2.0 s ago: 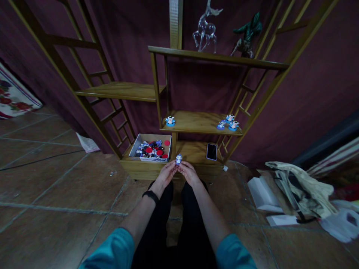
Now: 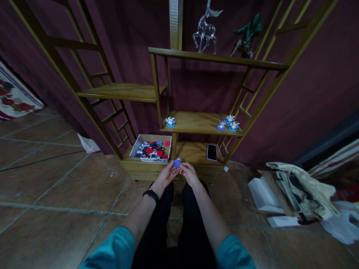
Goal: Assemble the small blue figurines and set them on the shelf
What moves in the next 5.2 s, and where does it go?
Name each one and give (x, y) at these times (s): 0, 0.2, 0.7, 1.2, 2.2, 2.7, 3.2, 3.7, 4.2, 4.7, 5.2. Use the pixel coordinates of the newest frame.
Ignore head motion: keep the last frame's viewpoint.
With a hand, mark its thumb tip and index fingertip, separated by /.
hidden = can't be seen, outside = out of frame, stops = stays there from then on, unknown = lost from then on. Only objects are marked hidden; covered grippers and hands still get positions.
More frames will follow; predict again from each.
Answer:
left hand: (173, 161)/(177, 165) (173, 162)/(177, 164) (177, 166)/(177, 162) (176, 166)/(176, 161) (176, 165)/(176, 160) (177, 165)/(177, 161) (173, 163)/(175, 163) (173, 162)/(175, 164) (177, 166)/(175, 160) stops

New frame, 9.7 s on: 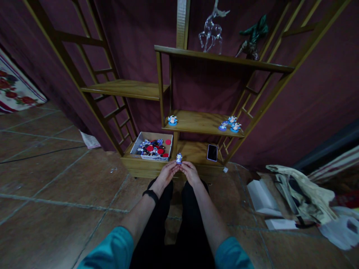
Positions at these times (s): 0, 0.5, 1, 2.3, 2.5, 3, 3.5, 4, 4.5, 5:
small white and blue figurine on purple base: (179, 158) (179, 160) (179, 161) (210, 115) (216, 111) (225, 115) stops
left hand: (177, 164)/(178, 161) (179, 167)/(178, 160) (180, 167)/(179, 161) (211, 122)/(208, 117) (217, 118)/(215, 113) (223, 122)/(223, 118) (223, 121)/(223, 118) (223, 121)/(222, 120) (220, 119)/(220, 116) (225, 130)/(226, 121)
right hand: (182, 165)/(183, 164) (182, 165)/(182, 162) (183, 166)/(183, 163) (192, 162)/(190, 161) (192, 162)/(190, 160) (191, 160)/(190, 160) (190, 159)/(189, 160) (190, 160)/(189, 160) stops

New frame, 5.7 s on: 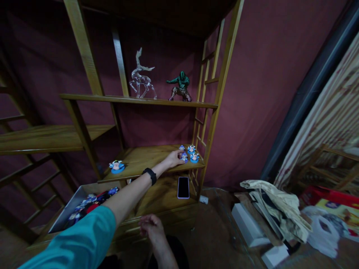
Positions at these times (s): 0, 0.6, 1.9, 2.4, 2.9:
left hand: (186, 163)/(186, 153) (180, 154)/(177, 147) (183, 156)/(182, 145) (175, 157)/(174, 148) (141, 223)/(147, 218)
right hand: (142, 224)/(143, 222) (141, 222)/(143, 220) (133, 229)/(135, 227) (130, 231)/(133, 230) unknown

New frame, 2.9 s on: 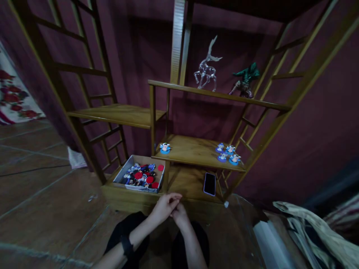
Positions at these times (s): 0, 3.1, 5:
small white and blue figurine body: hidden (150, 165) (164, 203)
left hand: (179, 200)/(183, 198) (151, 168)/(150, 165) (163, 209)/(165, 205)

